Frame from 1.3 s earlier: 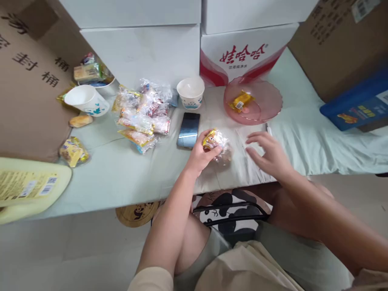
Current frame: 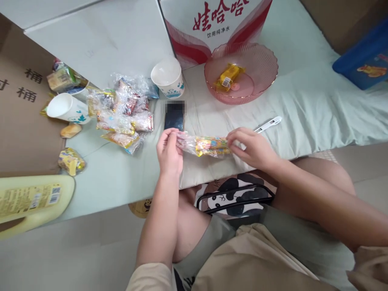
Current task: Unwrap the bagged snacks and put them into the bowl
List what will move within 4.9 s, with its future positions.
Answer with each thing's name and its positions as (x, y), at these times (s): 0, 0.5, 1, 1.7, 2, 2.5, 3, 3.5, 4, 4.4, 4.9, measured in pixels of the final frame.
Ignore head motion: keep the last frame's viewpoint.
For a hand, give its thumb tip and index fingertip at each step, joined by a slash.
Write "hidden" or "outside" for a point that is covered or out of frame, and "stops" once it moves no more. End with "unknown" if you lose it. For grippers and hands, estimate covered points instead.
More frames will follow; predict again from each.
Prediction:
clear plastic wrap: (197, 145) (207, 136) (195, 147) (189, 137) (186, 137) (190, 136) (188, 137) (192, 138) (201, 145) (211, 152) (219, 143)
bunch of yellow snack bars: (211, 146) (205, 144) (218, 149) (213, 140) (203, 160) (210, 176) (198, 127) (241, 78) (247, 83) stops
left hand: (175, 131)/(177, 131) (196, 151)/(193, 148) (175, 160)/(181, 164) (169, 127)/(176, 132) (160, 128)/(164, 134) (159, 128)/(161, 133) (152, 126)/(157, 135) (147, 129)/(150, 138) (159, 144)/(170, 152) (160, 128)/(168, 137) (189, 143)/(178, 127)
right hand: (230, 144)/(227, 146) (240, 140)/(237, 138) (227, 140)/(211, 144) (216, 137)/(211, 124) (210, 161)/(198, 160) (211, 177)/(200, 175) (200, 137)/(198, 128) (237, 92)/(230, 78) (205, 142)/(194, 115) (232, 127)/(239, 129) (259, 114)/(258, 104)

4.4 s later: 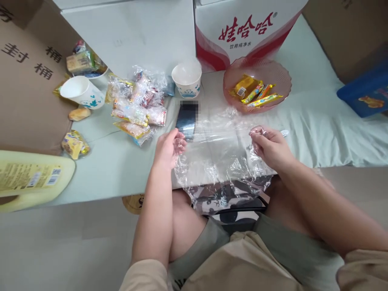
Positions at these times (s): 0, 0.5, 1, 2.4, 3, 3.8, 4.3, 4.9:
clear plastic wrap: (218, 154) (234, 145) (230, 146) (228, 142) (230, 155) (229, 146) (253, 138) (205, 138)
left hand: (177, 123)/(181, 133) (203, 142)/(192, 125) (197, 141)/(192, 134) (226, 144)/(223, 142) (214, 139)/(212, 148) (220, 143)/(219, 134) (197, 141)/(197, 136) (197, 143)/(203, 144)
right hand: (248, 131)/(252, 135) (273, 123)/(272, 115) (261, 130)/(262, 131) (238, 141)/(230, 141) (239, 146)/(242, 145) (239, 139)/(239, 137) (246, 141)/(254, 131) (203, 152)/(211, 134)

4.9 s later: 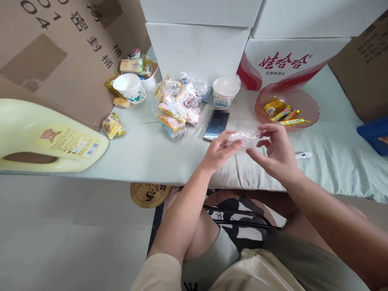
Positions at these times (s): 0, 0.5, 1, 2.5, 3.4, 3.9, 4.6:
clear plastic wrap: (244, 140) (222, 85) (217, 89) (226, 82) stops
white utility knife: (301, 155) (301, 155) (301, 155) (286, 152) (265, 149) (273, 145) (268, 138)
clear plastic wrap: (173, 110) (173, 110) (173, 110) (224, 129) (221, 128) (237, 153) (237, 152)
bunch of yellow snack bars: (173, 110) (173, 110) (173, 110) (224, 129) (221, 128) (238, 154) (238, 152)
left hand: (247, 140)/(244, 144) (223, 131)/(221, 135) (228, 136)/(223, 142) (246, 123)/(237, 119) (246, 134)/(226, 119) (249, 145)/(250, 142) (245, 141)/(240, 138)
right hand: (245, 150)/(254, 136) (217, 80)/(223, 80) (199, 80)/(205, 83) (293, 154)/(283, 151) (268, 152)/(266, 161) (274, 149)/(269, 140) (266, 156)/(261, 154)

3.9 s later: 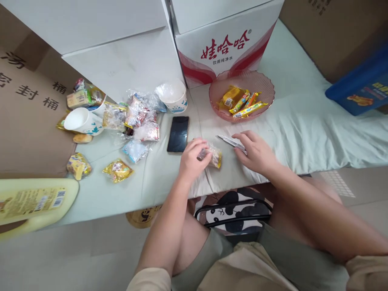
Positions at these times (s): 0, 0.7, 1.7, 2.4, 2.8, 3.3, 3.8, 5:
clear plastic wrap: (210, 156) (209, 155) (209, 156) (205, 162) stops
bunch of yellow snack bars: (212, 157) (210, 155) (210, 156) (210, 159) (207, 157) (208, 161) (209, 160) (221, 162)
left hand: (209, 152)/(209, 149) (202, 150)/(198, 147) (192, 153)/(194, 156) (186, 161)/(183, 148) (194, 155)/(193, 160) (202, 161)/(193, 160) (199, 149)/(195, 153) (197, 159)/(199, 146)
right hand: (236, 148)/(230, 138) (230, 157)/(225, 156) (230, 161)/(225, 163) (228, 157)/(221, 145) (217, 168)/(204, 165) (218, 164)/(202, 153) (219, 163)/(212, 155) (218, 165)/(213, 156)

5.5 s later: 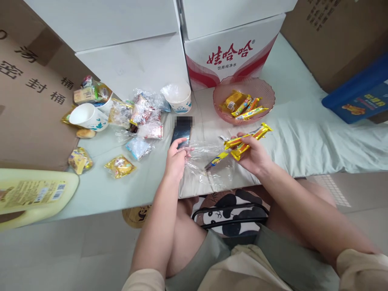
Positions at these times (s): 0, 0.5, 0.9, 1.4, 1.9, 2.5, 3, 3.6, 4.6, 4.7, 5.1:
clear plastic wrap: (203, 162) (203, 166) (205, 167) (215, 170) (207, 176) (196, 171) (200, 174) (211, 172) (213, 166) (213, 164) (215, 160)
bunch of yellow snack bars: (241, 144) (208, 169) (218, 170) (234, 90) (229, 103) stops
left hand: (188, 154)/(186, 140) (191, 153)/(190, 139) (188, 153)/(187, 139) (193, 155)/(196, 145) (195, 158)/(197, 147) (174, 144)/(174, 146) (175, 147)/(173, 148) (204, 170)/(207, 160) (203, 161)/(205, 159) (205, 166)/(207, 158) (200, 160)/(204, 161)
right hand: (238, 139)/(238, 139) (216, 165)/(210, 162) (223, 167)/(213, 162) (230, 104)/(236, 88) (216, 173)/(203, 168) (229, 180)/(205, 166) (220, 165)/(213, 154) (220, 166)/(219, 166) (224, 167)/(220, 155) (224, 168)/(220, 158) (227, 155)/(224, 154)

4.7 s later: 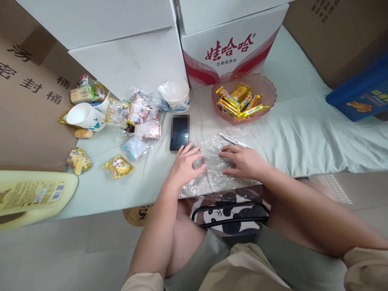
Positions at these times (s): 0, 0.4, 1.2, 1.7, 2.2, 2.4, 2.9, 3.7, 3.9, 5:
clear plastic wrap: (212, 164) (214, 160) (212, 166) (218, 159) (213, 150) (213, 150) (227, 200) (216, 163) (217, 160) (217, 163)
left hand: (204, 166)/(206, 158) (198, 160)/(202, 161) (195, 157)/(193, 152) (189, 145)/(186, 147) (180, 140)/(176, 141) (177, 137)/(175, 144) (202, 151)/(197, 155) (214, 154)/(217, 149) (209, 153)/(213, 152) (204, 159)/(206, 144)
right hand: (224, 168)/(219, 157) (226, 155)/(223, 154) (232, 156)/(226, 144) (238, 144)/(237, 143) (233, 150)/(232, 133) (235, 146)/(238, 134) (222, 163)/(214, 162) (221, 151)/(223, 154) (222, 152)/(218, 150) (232, 139)/(224, 138)

